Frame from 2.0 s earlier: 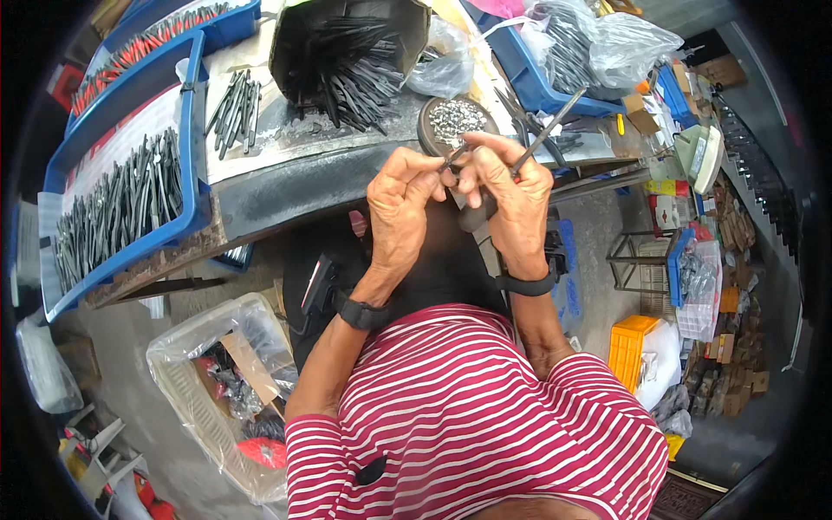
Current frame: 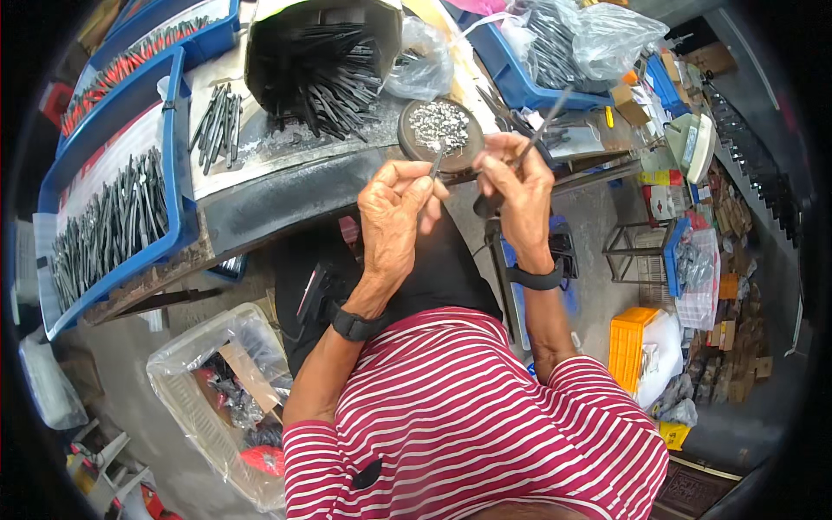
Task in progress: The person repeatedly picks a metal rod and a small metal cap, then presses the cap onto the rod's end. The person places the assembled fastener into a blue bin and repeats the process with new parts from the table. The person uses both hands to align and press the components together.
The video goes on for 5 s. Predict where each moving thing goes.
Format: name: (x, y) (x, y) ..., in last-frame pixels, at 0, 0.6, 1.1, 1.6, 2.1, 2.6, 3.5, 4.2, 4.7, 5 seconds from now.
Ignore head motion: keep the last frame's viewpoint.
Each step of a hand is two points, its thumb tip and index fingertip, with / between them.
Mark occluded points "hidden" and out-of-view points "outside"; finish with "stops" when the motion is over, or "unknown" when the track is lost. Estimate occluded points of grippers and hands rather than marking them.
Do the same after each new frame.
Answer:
long metal hand tool with dark handle: (523, 155) (458, 158) (448, 160) (457, 147) (454, 147) (450, 154) (472, 180) (484, 175) (476, 161) (465, 158)
slim dark metal rod: (434, 169) (410, 188) (403, 193) (406, 194) (410, 195) (410, 194) (409, 192) (419, 195) (411, 190) (404, 182)
left hand: (427, 178)/(430, 172) (407, 195)/(408, 188) (400, 201)/(401, 192) (404, 202)/(404, 195) (407, 203)/(407, 194) (406, 202)/(407, 193) (403, 204)/(404, 190) (406, 207)/(411, 196) (400, 203)/(404, 192) (396, 196)/(401, 185)
right hand: (489, 160)/(488, 145) (443, 169)/(452, 146) (433, 174)/(441, 150) (439, 173)/(437, 156) (440, 173)/(440, 155) (443, 174)/(447, 159) (418, 192)/(422, 184) (424, 199)/(437, 183) (416, 191)/(434, 160) (412, 181)/(422, 152)

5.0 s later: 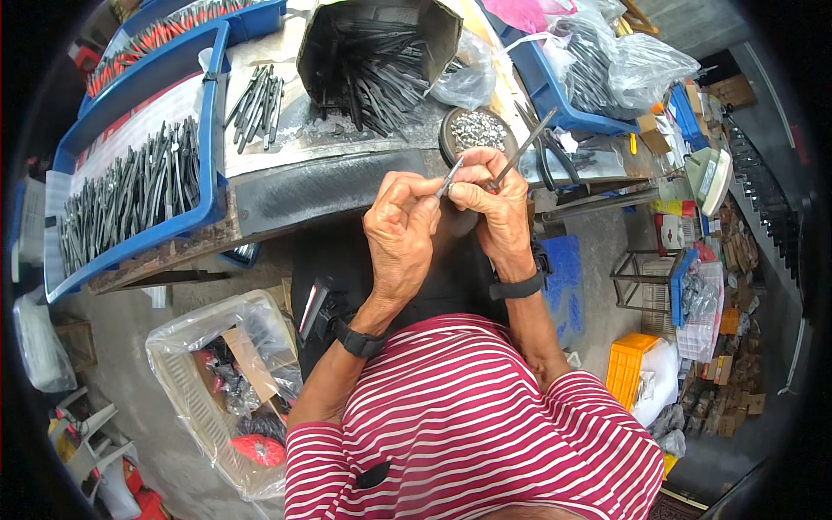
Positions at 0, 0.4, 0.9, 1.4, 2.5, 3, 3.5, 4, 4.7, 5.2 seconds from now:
long metal hand tool with dark handle: (506, 170) (504, 168) (507, 173) (502, 176) (492, 168) (478, 182) (484, 162) (476, 165) (483, 173) (511, 118)
slim dark metal rod: (445, 186) (439, 182) (439, 174) (439, 170) (445, 163) (445, 182) (314, 112) (246, 99) hidden hidden
left hand: (436, 198)/(443, 189) (423, 192)/(433, 181) (424, 184)/(432, 172) (432, 178)/(437, 168) (433, 180)/(434, 168) (439, 187)/(442, 176) (315, 141)/(314, 116) (273, 111)/(261, 87) (382, 100)/(401, 83) (383, 97)/(394, 84)
right hand: (453, 186)/(464, 159) (450, 176)/(457, 155) (451, 172)/(454, 155) (453, 164)/(453, 156) (447, 169)/(447, 167) (451, 163)/(448, 187) (453, 161)/(445, 188) (449, 181)/(444, 201) (460, 180)/(455, 199) (488, 118)/(479, 124)

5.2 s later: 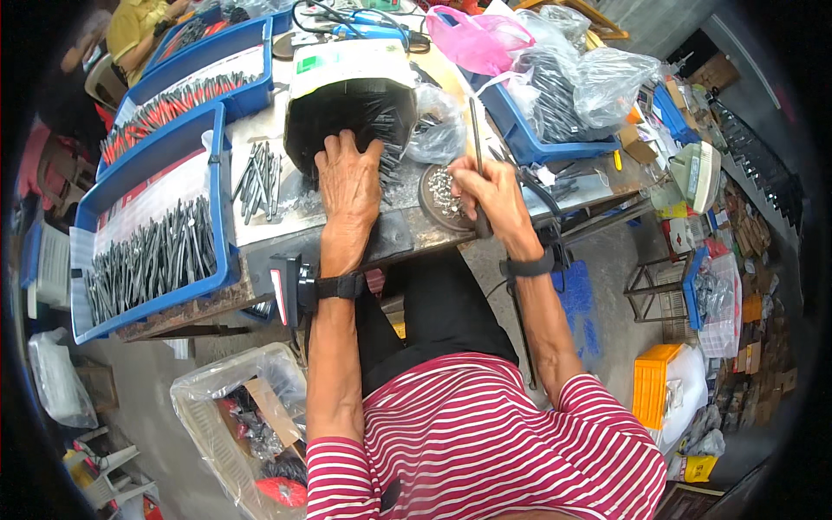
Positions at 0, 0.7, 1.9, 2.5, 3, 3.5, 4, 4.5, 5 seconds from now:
long metal hand tool with dark handle: (480, 166) (426, 111) (453, 227) (479, 234) (474, 229) (472, 229) (475, 239) (477, 244) (491, 246)
slim dark metal rod: hidden hidden (412, 238) (424, 261) (431, 265) (432, 267) (431, 271) (435, 276) (445, 277)
small metal clip piece: hidden hidden hidden (442, 249) (439, 249) (439, 253) (437, 261) (440, 268) (452, 268)
left hand: (365, 165)/(374, 150) (364, 176)/(377, 159) (416, 249)/(416, 238) (426, 269)/(431, 258) (431, 273)/(437, 266) (433, 276)/(435, 269) (433, 281)/(435, 278) (435, 285)/(438, 283) (444, 288)/(447, 286)
right hand: (459, 171)/(453, 177) (426, 117)/(429, 118) (430, 248)/(425, 242) (451, 236)/(445, 237) (448, 232)/(441, 235) (442, 236)/(440, 237) (439, 242)/(441, 246) (443, 250)/(443, 253) (456, 253)/(455, 254)

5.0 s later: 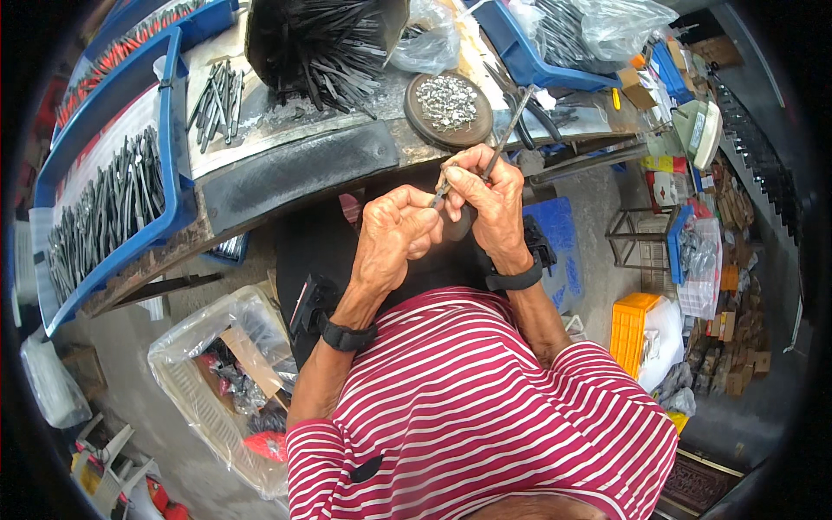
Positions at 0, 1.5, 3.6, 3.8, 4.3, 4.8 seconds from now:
long metal hand tool with dark handle: (491, 164) (464, 149) (468, 171) stops
slim dark metal rod: (437, 199) (419, 180) (413, 176) (416, 177) (417, 178) (423, 181)
left hand: (435, 211)/(439, 209) (419, 193)/(421, 185) (409, 187)/(415, 180) (409, 186)/(418, 182) (412, 191)/(415, 185) (412, 195)/(415, 190)
right hand: (450, 171)/(449, 172) (454, 151)/(457, 134) (434, 187)/(430, 189) (430, 181)/(427, 184) (429, 185)/(428, 186) (431, 183)/(428, 191)

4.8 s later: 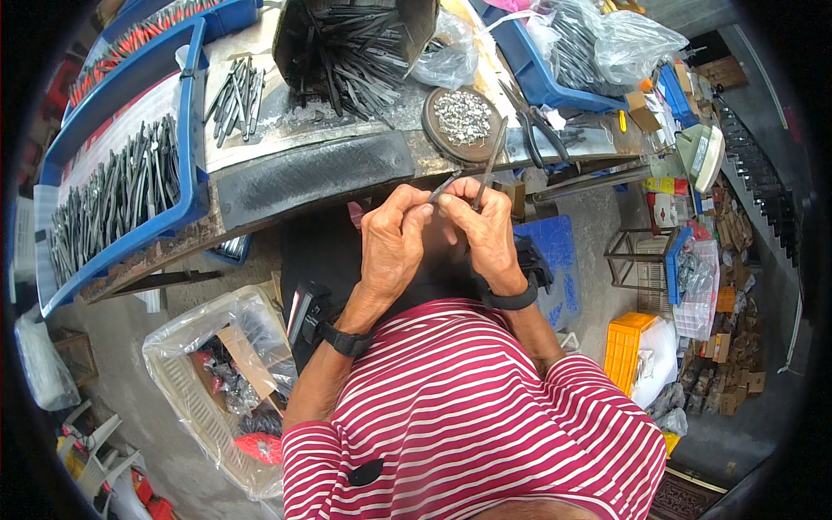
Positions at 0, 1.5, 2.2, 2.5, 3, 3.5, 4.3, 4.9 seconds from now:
long metal hand tool with dark handle: (482, 187) (493, 182) (571, 127) (573, 106) (575, 121) (579, 116) (511, 154) (481, 159)
slim dark metal rod: (437, 192) (432, 185) (448, 147) (454, 150) (454, 151) (460, 154) (435, 163) (430, 177)
left hand: (425, 206)/(428, 200) (421, 201)/(422, 186) (444, 153)/(443, 143) (449, 157)/(447, 149) (452, 159)/(451, 152) (454, 158)/(455, 150) (431, 173)/(432, 163) (426, 187)/(427, 179)
right hand: (445, 195)/(440, 203) (457, 181)/(443, 168) (553, 123)/(545, 105) (551, 101)/(541, 82) (536, 114)/(536, 102) (535, 106)/(533, 101) (487, 161)/(486, 145) (474, 162)/(481, 139)

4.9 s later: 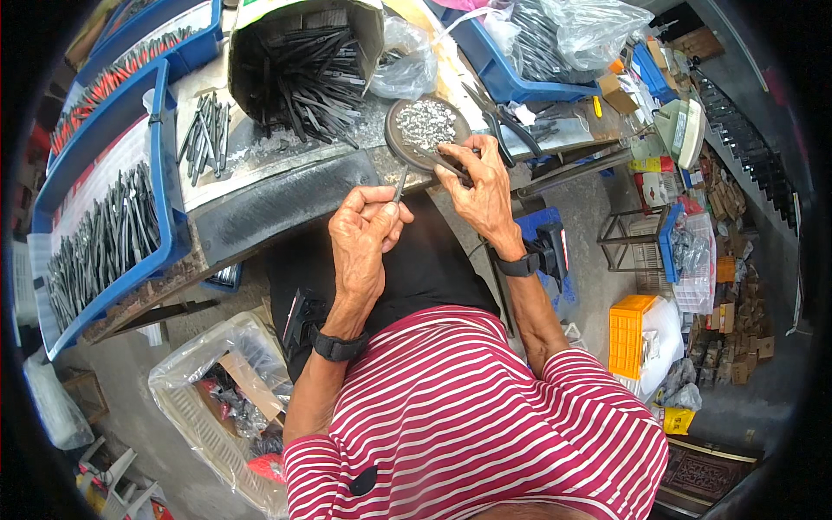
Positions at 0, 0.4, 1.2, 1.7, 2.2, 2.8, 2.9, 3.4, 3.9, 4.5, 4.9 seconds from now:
long metal hand tool with dark handle: (450, 166) (462, 168) (489, 179) (470, 189) (476, 179) (454, 178) (453, 184) (454, 168) (442, 174) (411, 181) (411, 152)
slim dark metal rod: (398, 192) (403, 196) (404, 193) (401, 194) (407, 194) (385, 187) (386, 184) (386, 184) (384, 180) (388, 182) hidden
left hand: (394, 203)/(395, 194) (397, 206)/(399, 197) (398, 207)/(399, 194) (395, 209)/(398, 195) (396, 211)/(399, 197) (380, 204)/(381, 189) (380, 202)/(381, 189) (378, 200)/(380, 186) (378, 198)/(381, 187) (383, 201)/(385, 189) (327, 181)/(324, 164)
right hand: (443, 170)/(448, 146) (444, 174)/(446, 156) (431, 185)/(430, 183) (408, 199)/(412, 189) (409, 202)/(422, 182) (393, 188)/(399, 164) (392, 187)/(397, 164) (404, 169)/(394, 161) (389, 183)/(392, 178) (387, 178)/(399, 192) (379, 156)/(383, 185)

